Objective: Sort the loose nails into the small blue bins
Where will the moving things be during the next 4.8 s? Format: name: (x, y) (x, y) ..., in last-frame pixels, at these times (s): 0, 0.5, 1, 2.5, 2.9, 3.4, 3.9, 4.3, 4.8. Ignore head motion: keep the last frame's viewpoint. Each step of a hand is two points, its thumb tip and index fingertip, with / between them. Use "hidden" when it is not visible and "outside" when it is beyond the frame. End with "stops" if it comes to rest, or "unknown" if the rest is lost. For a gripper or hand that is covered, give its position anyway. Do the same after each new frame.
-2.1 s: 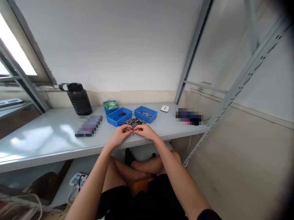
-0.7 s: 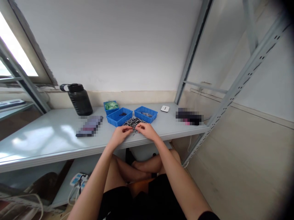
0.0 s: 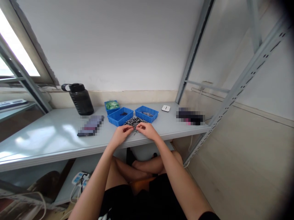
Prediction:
small black nail: (133, 128) (126, 121) hidden hidden hidden hidden hidden hidden hidden
left hand: (133, 128)/(134, 129) (127, 121)/(127, 121) (126, 130)/(126, 131) (133, 133)/(133, 134) (130, 129)/(130, 130) (133, 127)/(133, 128) (134, 128)/(134, 127) (135, 128)/(134, 128) (138, 126)/(137, 126)

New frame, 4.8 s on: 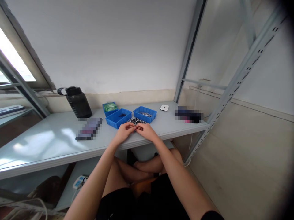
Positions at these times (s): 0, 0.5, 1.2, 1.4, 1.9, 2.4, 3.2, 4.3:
small silver nail: (136, 127) (135, 128) (136, 128) (136, 128) (135, 128) (135, 127) (137, 124) (145, 115)
right hand: (136, 129)/(135, 131) (136, 127)/(136, 131) (137, 128)/(137, 129) (137, 128)/(137, 128) (136, 129)/(135, 130) (136, 127)/(135, 127) (139, 125)/(137, 126) (147, 119)/(147, 114)

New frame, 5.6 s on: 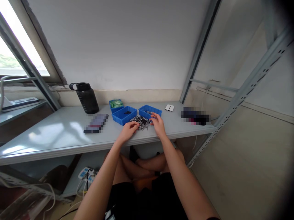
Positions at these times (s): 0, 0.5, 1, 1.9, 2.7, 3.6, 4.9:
left hand: (139, 124)/(140, 127) (141, 131)/(143, 128) (140, 129)/(141, 129) (139, 129)/(140, 130) (139, 129)/(140, 130) (141, 127)/(143, 128) (140, 127)/(140, 127)
right hand: (152, 118)/(152, 113) (152, 120)/(150, 118) (150, 122)/(147, 120) (148, 123)/(145, 122) (143, 124)/(141, 124) stops

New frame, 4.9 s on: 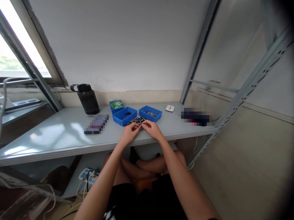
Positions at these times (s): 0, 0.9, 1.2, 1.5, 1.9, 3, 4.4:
small silver nail: (141, 125) (140, 126) (141, 126) (142, 125) (143, 124) (149, 114) hidden
right hand: (143, 125)/(141, 125) (143, 126)/(141, 126) (143, 125)/(141, 127) (143, 125)/(142, 126) (144, 125)/(144, 124) (149, 120)/(153, 111) (148, 122)/(145, 122)

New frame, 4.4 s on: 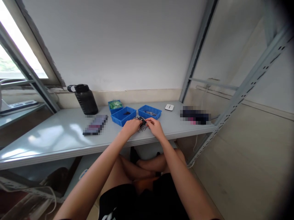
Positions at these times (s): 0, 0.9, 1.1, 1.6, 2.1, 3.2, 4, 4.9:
small black nail: hidden (142, 122) (141, 120) (136, 120) (134, 123) (137, 126) stops
left hand: (139, 125)/(142, 125) (140, 125)/(141, 126) (140, 123)/(140, 124) (136, 120)/(136, 121) (134, 124)/(134, 125) (138, 127)/(138, 128) (138, 129)/(138, 126) (140, 130)/(140, 129)
right hand: (147, 121)/(145, 121) (147, 121)/(145, 121) (147, 121)/(145, 121) (143, 131)/(143, 134) (139, 132)/(136, 133) (141, 127)/(139, 128) (140, 129)/(138, 129) (142, 127)/(140, 129)

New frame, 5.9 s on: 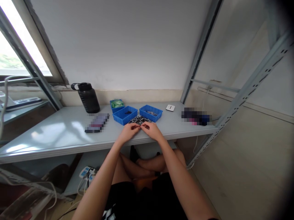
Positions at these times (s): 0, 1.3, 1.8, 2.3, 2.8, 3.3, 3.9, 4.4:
small black nail: (140, 126) (140, 126) (138, 125) (128, 114) hidden hidden hidden hidden
left hand: (140, 128)/(141, 129) (140, 128)/(140, 128) (138, 126)/(139, 126) (127, 116)/(128, 115) (135, 130)/(136, 132) (134, 129)/(135, 131) (135, 126)/(135, 128) (136, 125)/(135, 127)

